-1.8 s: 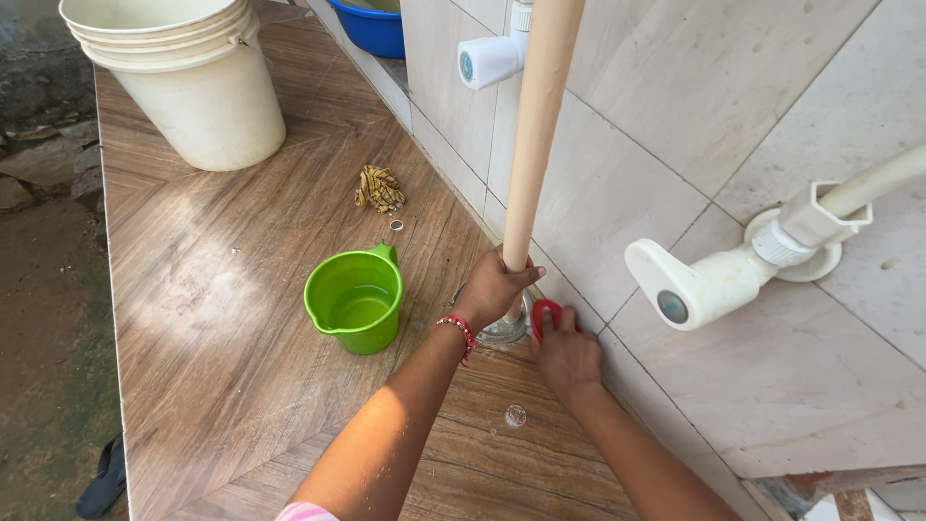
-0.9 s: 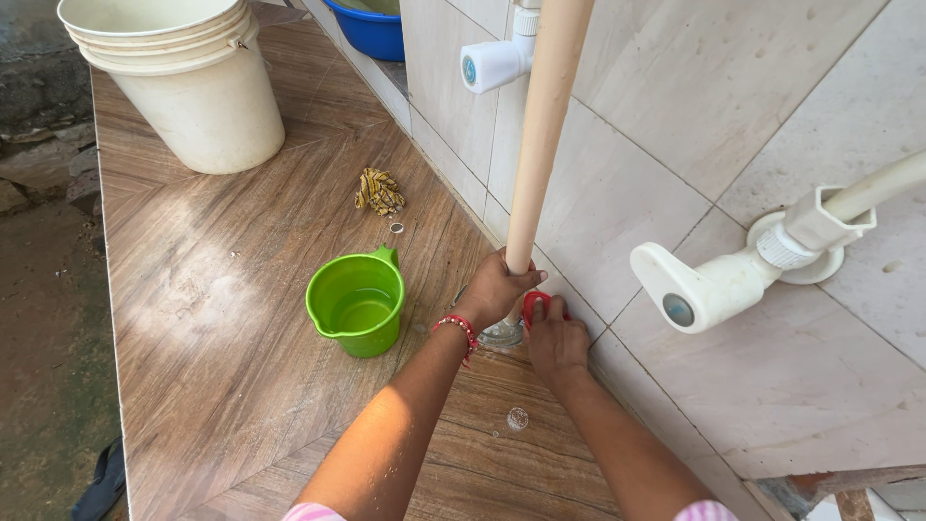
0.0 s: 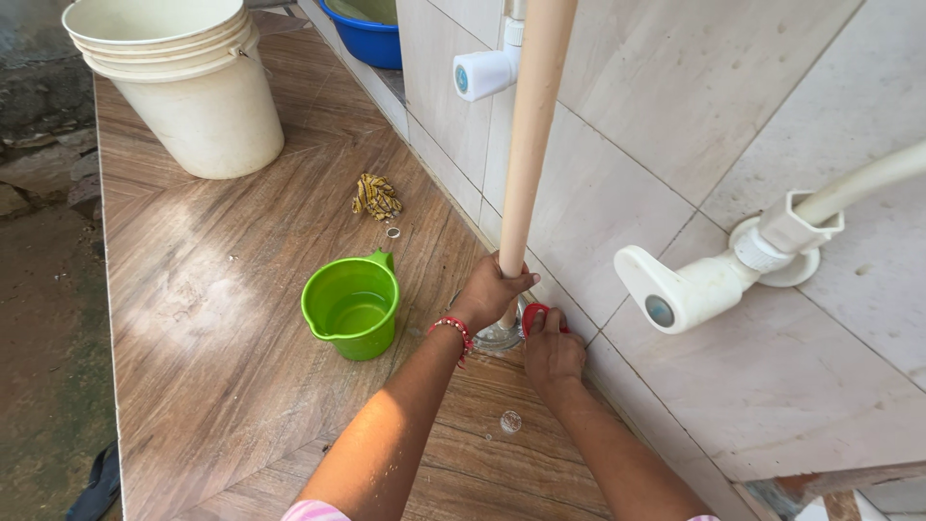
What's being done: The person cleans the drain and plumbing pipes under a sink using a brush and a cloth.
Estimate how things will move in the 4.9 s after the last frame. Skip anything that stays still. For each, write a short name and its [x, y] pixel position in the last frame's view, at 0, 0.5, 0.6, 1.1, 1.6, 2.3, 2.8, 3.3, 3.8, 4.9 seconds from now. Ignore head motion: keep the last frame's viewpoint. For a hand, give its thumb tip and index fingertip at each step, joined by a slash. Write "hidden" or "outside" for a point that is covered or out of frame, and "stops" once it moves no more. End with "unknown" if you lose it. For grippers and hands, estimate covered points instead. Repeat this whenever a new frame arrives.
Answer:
red scrub brush with white bristles: [537, 320] [579, 384] [587, 394] [539, 319] [579, 379] [535, 317] [578, 375] [530, 311] [541, 343] [500, 339]
long beige drain pipe: [531, 130] [528, 131] [528, 126] [530, 128] [526, 125] [525, 129] [523, 125] [530, 133] [530, 125] [550, 130]
left hand: [537, 277]/[523, 278] [535, 275]/[522, 278] [535, 275]/[522, 279] [538, 276]/[525, 278] [535, 276]/[522, 278] [535, 277]/[520, 275] [535, 276]/[523, 276] [533, 280]/[521, 275] [538, 280]/[524, 277] [507, 273]/[508, 255]
right hand: [535, 346]/[548, 320] [576, 412]/[587, 373] [581, 423]/[593, 382] [541, 347]/[548, 314] [584, 408]/[589, 368] [543, 351]/[546, 312] [586, 402]/[589, 363] [536, 339]/[542, 307] [549, 374]/[551, 335] [481, 359]/[500, 326]

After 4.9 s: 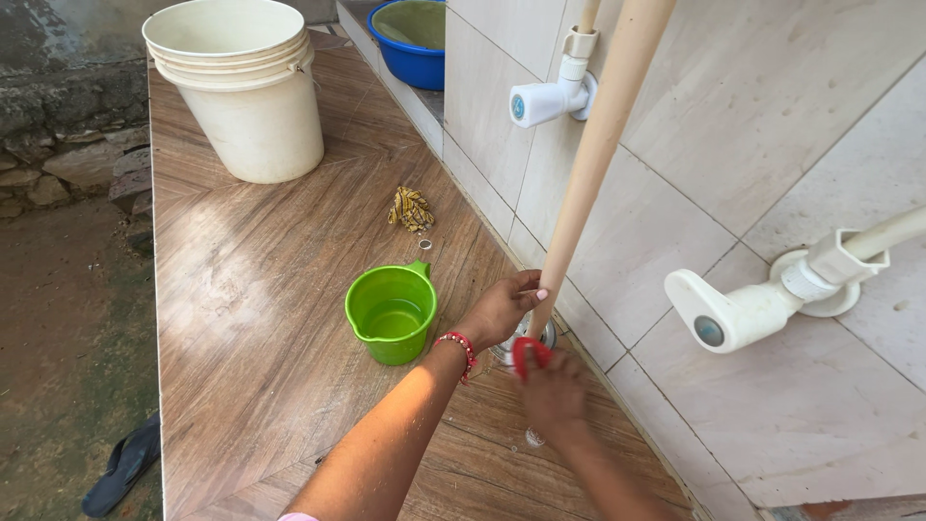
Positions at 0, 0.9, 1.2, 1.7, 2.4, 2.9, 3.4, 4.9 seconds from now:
red scrub brush with white bristles: [530, 356] [534, 358] [502, 356] [502, 378] [503, 361] [478, 308] [499, 352] [501, 319]
long beige drain pipe: [595, 156] [594, 134] [600, 128] [587, 132] [586, 124] [584, 118] [589, 112] [557, 129]
left hand: [545, 292]/[544, 275] [543, 292]/[543, 280] [541, 291]/[545, 279] [556, 291]/[551, 268] [559, 291]/[554, 276] [555, 292]/[551, 276] [555, 292]/[554, 279] [513, 325]/[506, 335]
right hand: [511, 375]/[530, 343] [521, 381]/[532, 347] [486, 371]/[500, 350] [496, 399]/[489, 362] [489, 381]/[495, 355] [470, 329]/[477, 307] [482, 370]/[496, 365] [489, 356]/[495, 332]

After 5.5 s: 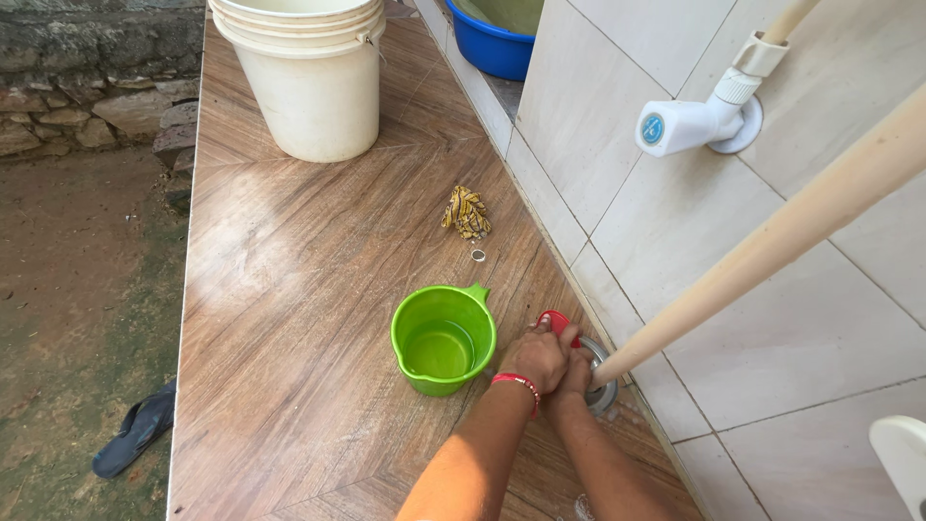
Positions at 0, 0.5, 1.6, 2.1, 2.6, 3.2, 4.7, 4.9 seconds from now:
red scrub brush with white bristles: [560, 330] [533, 367] [527, 346] [553, 325] [554, 369] [562, 359] [618, 402] [622, 381]
long beige drain pipe: [789, 232] [789, 232] [789, 232] [789, 232] [789, 232] [789, 232] [789, 232] [850, 175]
left hand: [565, 332]/[549, 339] [558, 388]/[547, 360] [541, 354]/[519, 343] [558, 336]/[547, 327] [579, 393]/[559, 386] [571, 371]/[555, 371] [625, 354]/[604, 315] [667, 336]/[651, 309]
right hand: [539, 364]/[548, 335] [530, 412]/[530, 367] [522, 383]/[518, 355] [533, 354]/[544, 334] [539, 404]/[569, 379] [546, 385]/[549, 378] [593, 424]/[604, 388] [594, 393]/[607, 377]

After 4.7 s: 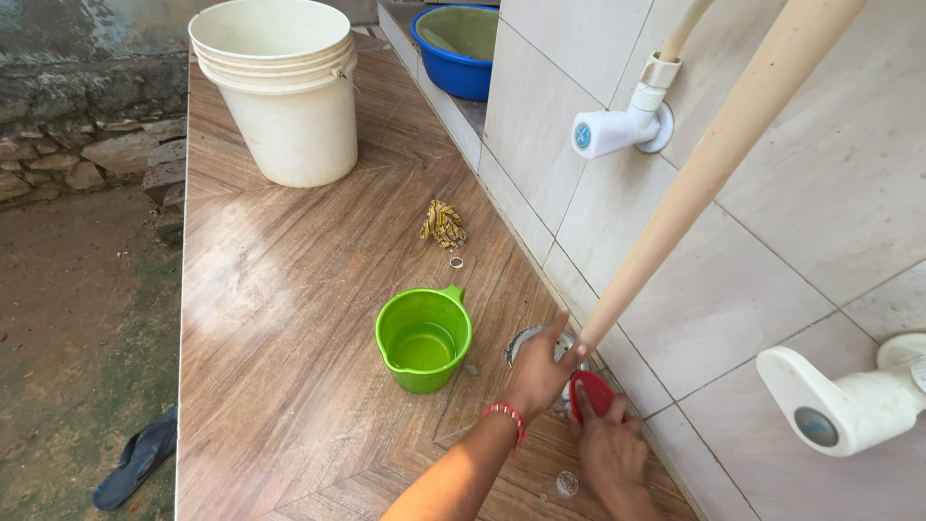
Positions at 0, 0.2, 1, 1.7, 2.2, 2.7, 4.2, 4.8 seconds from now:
red scrub brush with white bristles: [589, 395] [593, 377] [594, 375] [592, 381] [589, 374] [589, 371] [590, 372] [545, 401]
left hand: [585, 345]/[566, 312] [619, 325]/[606, 303] [632, 331]/[610, 341] [629, 339]/[611, 343] [628, 337]/[610, 342] stops
right hand: [567, 417]/[576, 384] [567, 390]/[580, 374] [568, 389]/[583, 368] [572, 401]/[585, 374] [566, 384]/[583, 366] [568, 381]/[584, 365] [567, 388]/[583, 368] [522, 418]/[534, 399]

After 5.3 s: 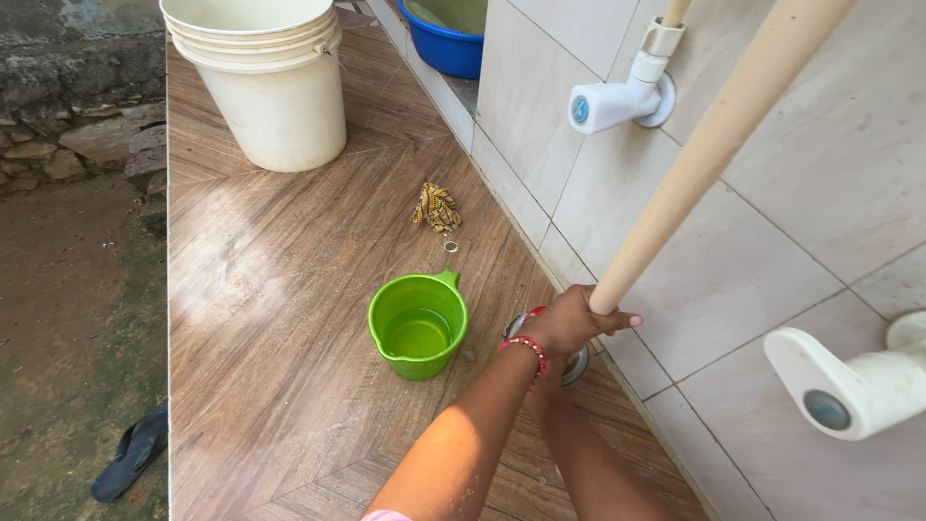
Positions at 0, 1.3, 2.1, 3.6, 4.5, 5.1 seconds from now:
red scrub brush with white bristles: [537, 320] [542, 315] [543, 313] [559, 362] [593, 386] [605, 368]
long beige drain pipe: [703, 159] [723, 158] [716, 157] [686, 153] [684, 138] [707, 137]
left hand: [640, 324]/[619, 326] [634, 333]/[618, 324] [636, 330]/[614, 328] [549, 397]/[559, 374] [636, 310]/[619, 285] [623, 313]/[621, 299]
right hand: [501, 344]/[514, 337] [501, 347]/[513, 340] [504, 343]/[515, 335] [579, 405]/[572, 396] [592, 417]/[584, 365] [613, 322]/[596, 327]

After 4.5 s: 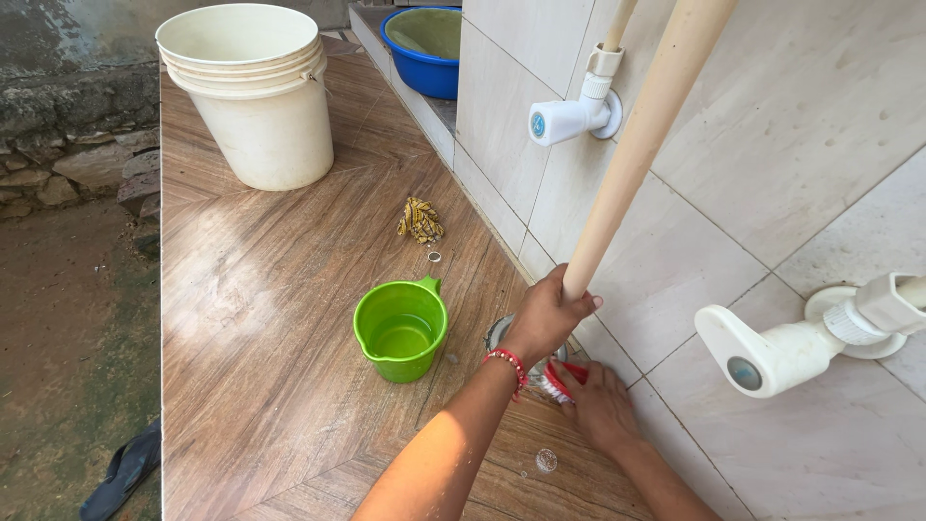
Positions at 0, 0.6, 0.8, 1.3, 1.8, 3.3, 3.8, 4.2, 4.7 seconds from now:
red scrub brush with white bristles: [566, 381] [577, 363] [581, 346] [541, 250] [609, 326] [579, 226] [612, 303] [647, 227] [655, 268]
long beige drain pipe: [639, 148] [658, 146] [663, 148] [675, 151] [658, 154] [643, 137] [635, 142] [636, 135] [637, 133]
left hand: [596, 302]/[581, 281] [585, 306]/[584, 294] [582, 308]/[584, 292] [582, 312]/[581, 302] [578, 310]/[581, 297] [577, 308]/[576, 299] [576, 303]/[581, 291] [583, 314]/[576, 303] [631, 286]/[633, 290]
right hand: [566, 409]/[558, 361] [583, 320]/[568, 325] [574, 308]/[562, 309] [549, 288]/[535, 254] [583, 355]/[578, 330] [576, 253]/[558, 213] [590, 335]/[591, 311] [609, 263]/[607, 217] [642, 323]/[635, 267]

